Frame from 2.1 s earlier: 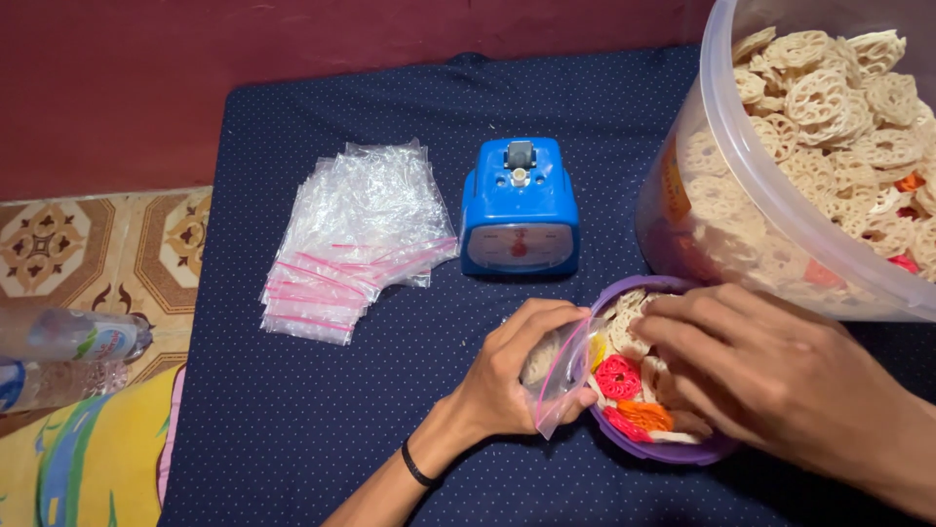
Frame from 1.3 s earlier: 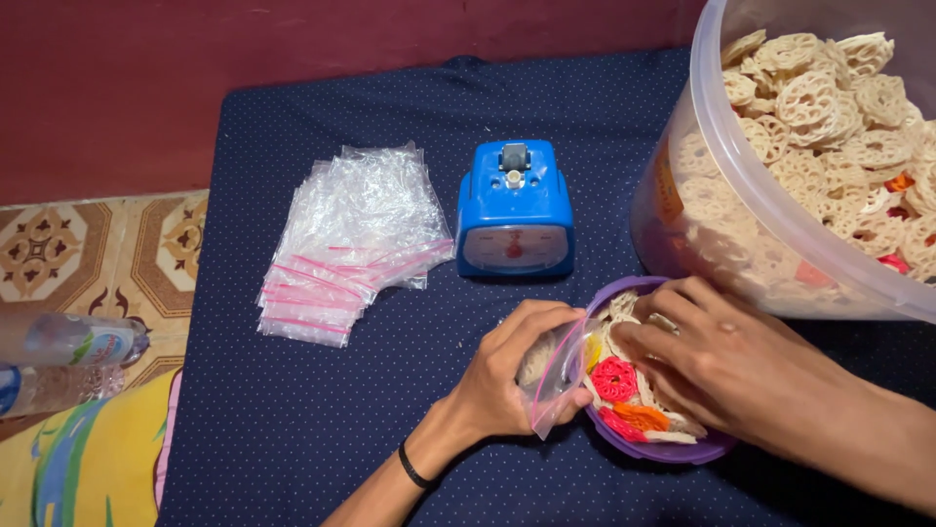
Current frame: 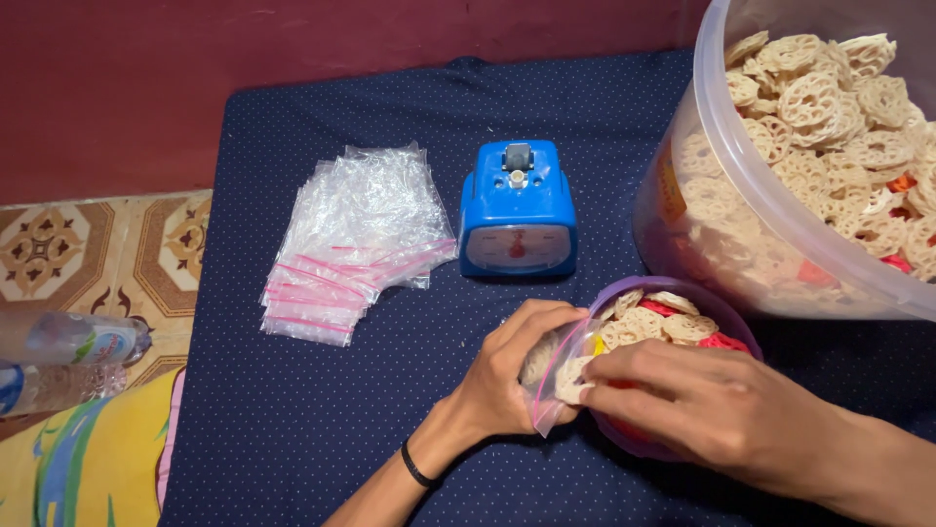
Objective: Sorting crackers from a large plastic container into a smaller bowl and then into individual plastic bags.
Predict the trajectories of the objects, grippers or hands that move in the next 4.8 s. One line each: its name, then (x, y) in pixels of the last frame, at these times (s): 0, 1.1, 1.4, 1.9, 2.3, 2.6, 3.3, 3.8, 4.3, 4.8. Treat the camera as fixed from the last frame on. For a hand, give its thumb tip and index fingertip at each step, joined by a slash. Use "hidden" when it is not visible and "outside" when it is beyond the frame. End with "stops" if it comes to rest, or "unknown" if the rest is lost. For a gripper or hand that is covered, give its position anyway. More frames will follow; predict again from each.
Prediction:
cream lattice cracker: hidden hidden hidden hidden hidden hidden (643, 363) (584, 384) (585, 371) (572, 370)
right hand: (637, 420)/(587, 397) (683, 445)/(651, 374) (664, 442)/(634, 387) (656, 424)/(627, 371) (672, 430)/(642, 396) (675, 433)/(647, 407) (678, 388)/(648, 354) (631, 403)/(590, 382) (630, 390)/(595, 364) (625, 398)/(580, 365)

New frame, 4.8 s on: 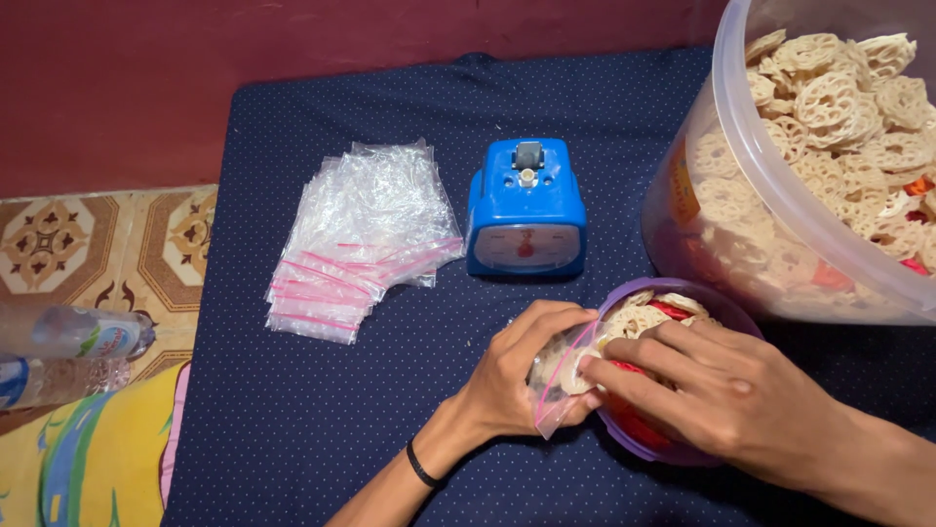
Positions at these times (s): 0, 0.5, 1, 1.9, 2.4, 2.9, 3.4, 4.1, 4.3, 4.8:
clear zip bag with pink seal: (560, 375) (563, 373) (568, 372) (566, 370) (563, 373) (566, 371) (566, 369) (568, 365) (570, 363) (572, 350)
orange lattice cracker: (650, 410) (650, 410) (650, 410) (648, 397) (597, 378) (556, 370) (561, 366) (577, 375) (587, 369) (597, 340)
cream lattice cracker: (579, 370) (557, 362) (557, 366) hidden hidden hidden hidden hidden hidden hidden
left hand: (603, 399)/(591, 318) (604, 401)/(590, 316) (602, 400)/(590, 315) (595, 399)/(588, 315) (597, 406)/(590, 316) (598, 399)/(590, 317) (597, 394)/(589, 315) (600, 391)/(590, 313) (601, 390)/(590, 312) (611, 373)/(596, 302)
right hand: (633, 399)/(587, 366) (625, 381)/(602, 357) (651, 374)/(636, 345) (655, 412)/(655, 385) (647, 396)/(611, 366) (638, 395)/(625, 368) (651, 398)/(634, 342) (669, 377)/(655, 334) (647, 372)/(636, 328) (640, 360)/(625, 330)

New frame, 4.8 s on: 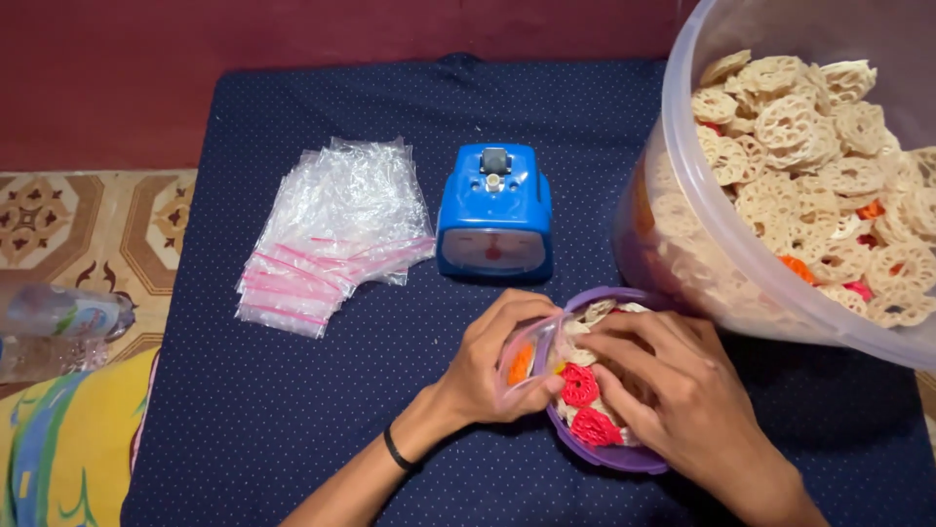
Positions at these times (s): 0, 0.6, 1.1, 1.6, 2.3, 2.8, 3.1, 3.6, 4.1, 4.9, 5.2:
red lattice cracker: (578, 385) (578, 385) (578, 385) (578, 385) (581, 374) (574, 369) (562, 349) (571, 326) (574, 349) (574, 368) (550, 375)
cream lattice cracker: (579, 348) (563, 379) hidden hidden hidden hidden hidden hidden hidden hidden hidden
left hand: (562, 385)/(556, 314) (558, 403)/(554, 319) (560, 402)/(553, 322) (557, 383)/(542, 304) (549, 384)/(553, 314) (551, 385)/(556, 320) (551, 385)/(557, 321) (534, 386)/(552, 322) (550, 378)/(551, 321) stops
right hand: (597, 373)/(583, 343) (586, 411)/(580, 386) (570, 413)/(569, 400) (584, 398)/(576, 362) (574, 409)/(579, 356) (579, 400)/(588, 366) (573, 398)/(558, 364) (576, 377)/(566, 347) (585, 365)/(576, 333) (599, 389)/(590, 361) (586, 397)/(561, 360)

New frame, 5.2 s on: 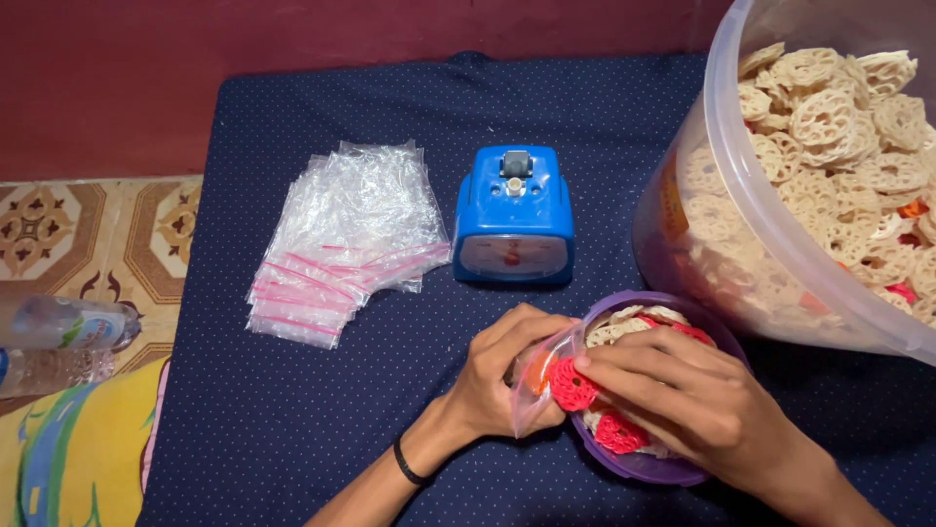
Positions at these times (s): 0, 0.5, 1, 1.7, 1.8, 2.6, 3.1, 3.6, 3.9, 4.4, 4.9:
clear zip bag with pink seal: (541, 376) (546, 379) (544, 378) (542, 381) (542, 381) (542, 379) (545, 377) (543, 373) (495, 355) (538, 354) (525, 330)
orange lattice cracker: (540, 372) (543, 376) (542, 376) (542, 377) (542, 376) (535, 373) (532, 373) (546, 368) (501, 339) (547, 341) (536, 310)
red lattice cracker: (572, 384) (581, 399) (597, 409) (587, 389) (587, 390) (569, 372) (543, 374) (532, 379) (479, 349) (525, 362) (510, 336)
left hand: (576, 386)/(573, 327) (581, 396)/(576, 332) (582, 396)/(577, 329) (576, 398)/(570, 332) (573, 388)/(570, 332) (581, 393)/(571, 329) (584, 397)/(572, 330) (548, 408)/(568, 323) (510, 363)/(530, 305) (547, 381)/(563, 301) (521, 335)/(511, 325)
right hand: (610, 406)/(584, 368) (604, 389)/(613, 378) (593, 420)/(584, 393) (631, 419)/(610, 389) (639, 424)/(611, 393) (625, 420)/(581, 391) (620, 427)/(581, 393) (600, 372)/(586, 337) (585, 387)/(573, 351) (609, 374)/(590, 354) (636, 356)/(618, 327)

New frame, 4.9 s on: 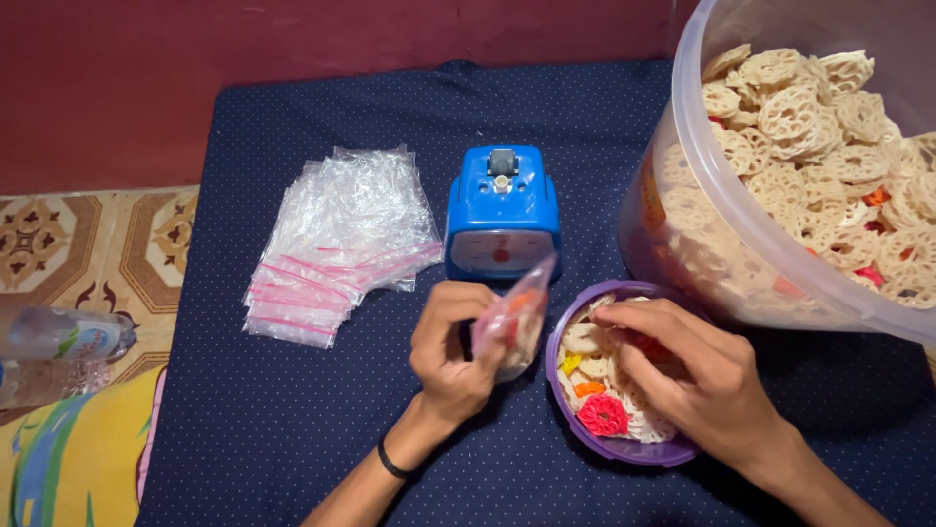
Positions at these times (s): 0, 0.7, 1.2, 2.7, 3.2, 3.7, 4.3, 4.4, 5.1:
clear zip bag with pink seal: (513, 322) (528, 322) (521, 316) (532, 330) (530, 337) (527, 337) (532, 330) (525, 340) (531, 351)
orange lattice cracker: (524, 303) (548, 309) (524, 304) (535, 322) (534, 321) (532, 321) (523, 345) (516, 352) (513, 342)
red lattice cracker: (499, 328) (497, 334) hidden (511, 359) (511, 361) (505, 360) (504, 358) (504, 358) (510, 367)
cream lattice cracker: (586, 337) (588, 328) (584, 332) (577, 326) (550, 317) (538, 327) (532, 322) (520, 327) (528, 345)
left hand: (509, 327)/(500, 318) (518, 320)/(523, 316) (492, 325)/(501, 319) (548, 373)/(537, 280) (550, 368)/(531, 298) (549, 362)/(528, 303) (543, 367)/(542, 287) (540, 363)/(542, 295) (550, 375)/(555, 311)
right hand: (620, 344)/(601, 316) (604, 349)/(586, 321) (602, 356)/(591, 330) (599, 363)/(588, 326) (585, 385)/(573, 319) (591, 387)/(569, 367) (614, 392)/(584, 351) (627, 355)/(601, 336) (585, 382)/(570, 348)

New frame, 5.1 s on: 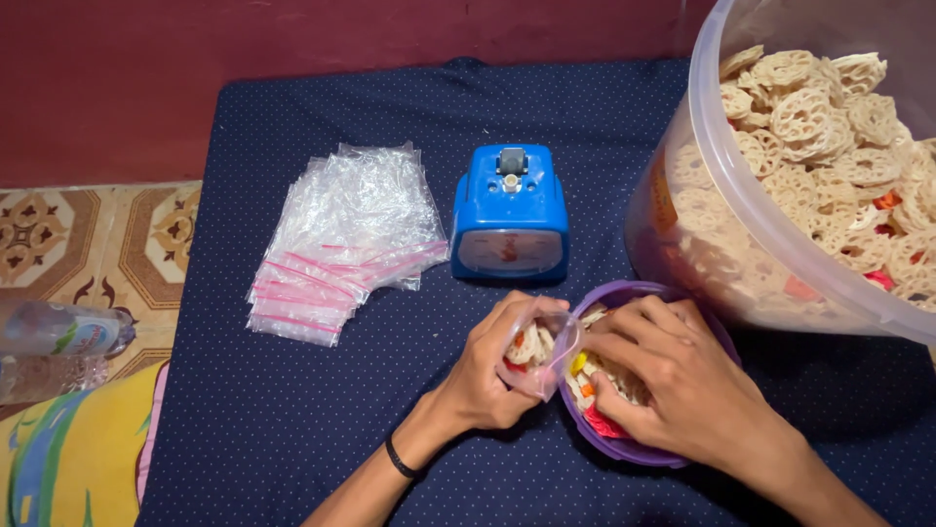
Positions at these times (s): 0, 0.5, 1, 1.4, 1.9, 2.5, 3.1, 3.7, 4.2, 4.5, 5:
yellow lattice cracker: (579, 362) (582, 363) (585, 365) (599, 328) (558, 360) (533, 363) (530, 365) (540, 365) stops
right hand: (590, 380)/(575, 346) (590, 370)/(578, 352) (594, 368)/(579, 346) (625, 344)/(616, 330) (603, 400)/(577, 362) (623, 353)/(605, 332) (585, 378)/(579, 349) (586, 387)/(574, 352) (600, 390)/(573, 356) (588, 370)/(576, 347) (607, 377)/(576, 356)

